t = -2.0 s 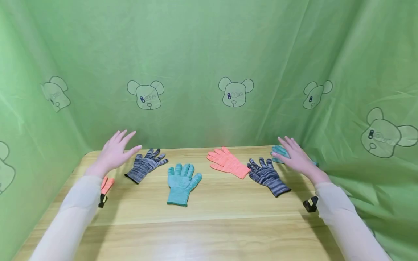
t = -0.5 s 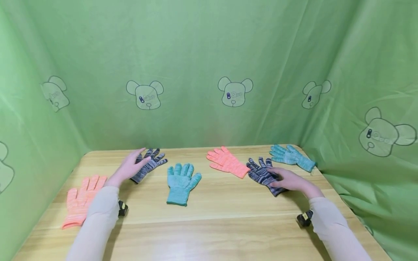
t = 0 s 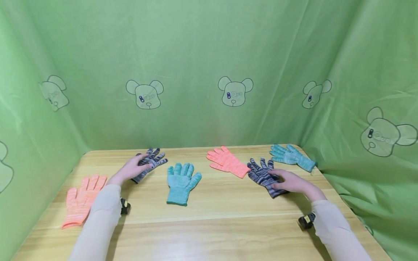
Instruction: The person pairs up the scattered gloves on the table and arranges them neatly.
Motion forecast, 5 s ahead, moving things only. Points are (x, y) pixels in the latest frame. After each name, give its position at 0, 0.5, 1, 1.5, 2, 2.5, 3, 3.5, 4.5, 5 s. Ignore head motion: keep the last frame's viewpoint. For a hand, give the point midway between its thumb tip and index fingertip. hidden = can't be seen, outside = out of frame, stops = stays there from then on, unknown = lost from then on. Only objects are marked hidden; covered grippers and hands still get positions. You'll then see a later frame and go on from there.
gray-black striped knit glove: (266, 178) (266, 180) (268, 184) (270, 187) (269, 191) (265, 194) stops
left hand: (161, 158) (160, 164) (159, 165) (159, 166) (158, 167) (157, 167) (157, 167) (156, 168) (156, 168) (157, 165)
right hand: (279, 177) (280, 182) (283, 188) (285, 193) (283, 196) (281, 198) (280, 198) (278, 196) (279, 192) (280, 192)

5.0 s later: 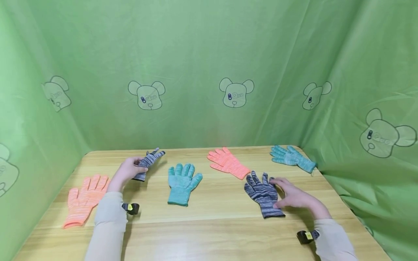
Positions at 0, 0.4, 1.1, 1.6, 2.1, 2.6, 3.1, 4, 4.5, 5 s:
gray-black striped knit glove: (146, 164) (146, 159) (148, 158) (151, 155) (155, 154) (160, 154) (166, 155) (182, 157) (193, 158) (204, 158)
left hand: (158, 165) (158, 162) (160, 157) (163, 156) (167, 154) (171, 154) (178, 155) (193, 158) (204, 158) (215, 158)

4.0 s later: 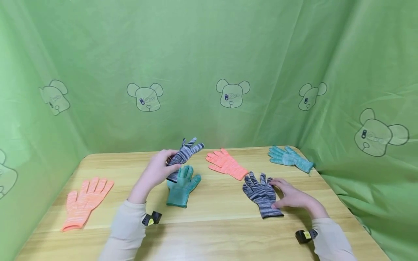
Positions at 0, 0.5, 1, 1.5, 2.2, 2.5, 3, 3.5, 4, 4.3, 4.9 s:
gray-black striped knit glove: (180, 158) (190, 159) (202, 159) (211, 159) (221, 160) (225, 162) (232, 163) (236, 165) (242, 167) (243, 167) (249, 171)
left hand: (191, 158) (202, 158) (213, 158) (222, 159) (231, 162) (234, 163) (241, 164) (245, 165) (251, 168) (253, 169) (257, 173)

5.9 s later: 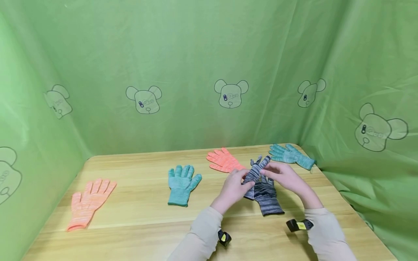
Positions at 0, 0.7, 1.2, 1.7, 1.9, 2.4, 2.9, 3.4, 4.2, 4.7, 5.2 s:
gray-black striped knit glove: (253, 175) (255, 178) (257, 179) (261, 180) (261, 181) (264, 184) (266, 186) (267, 188) (267, 190) stops
left hand: (262, 176) (265, 175) (263, 174) (262, 175) (262, 175) (264, 180) (266, 183) (267, 186) (268, 190) (266, 188) (264, 189)
right hand: (271, 171) (274, 172) (276, 172) (281, 173) (281, 173) (284, 175) (285, 175) (284, 177) (283, 180) (283, 181) (285, 184)

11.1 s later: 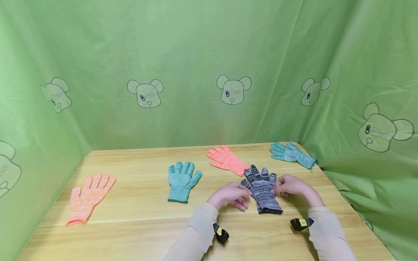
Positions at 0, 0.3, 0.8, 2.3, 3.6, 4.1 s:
left hand: (261, 194) (261, 193) (262, 187) (230, 173) (201, 169) (197, 170)
right hand: (284, 190) (284, 190) (286, 186) (283, 177) (294, 160) (299, 152)

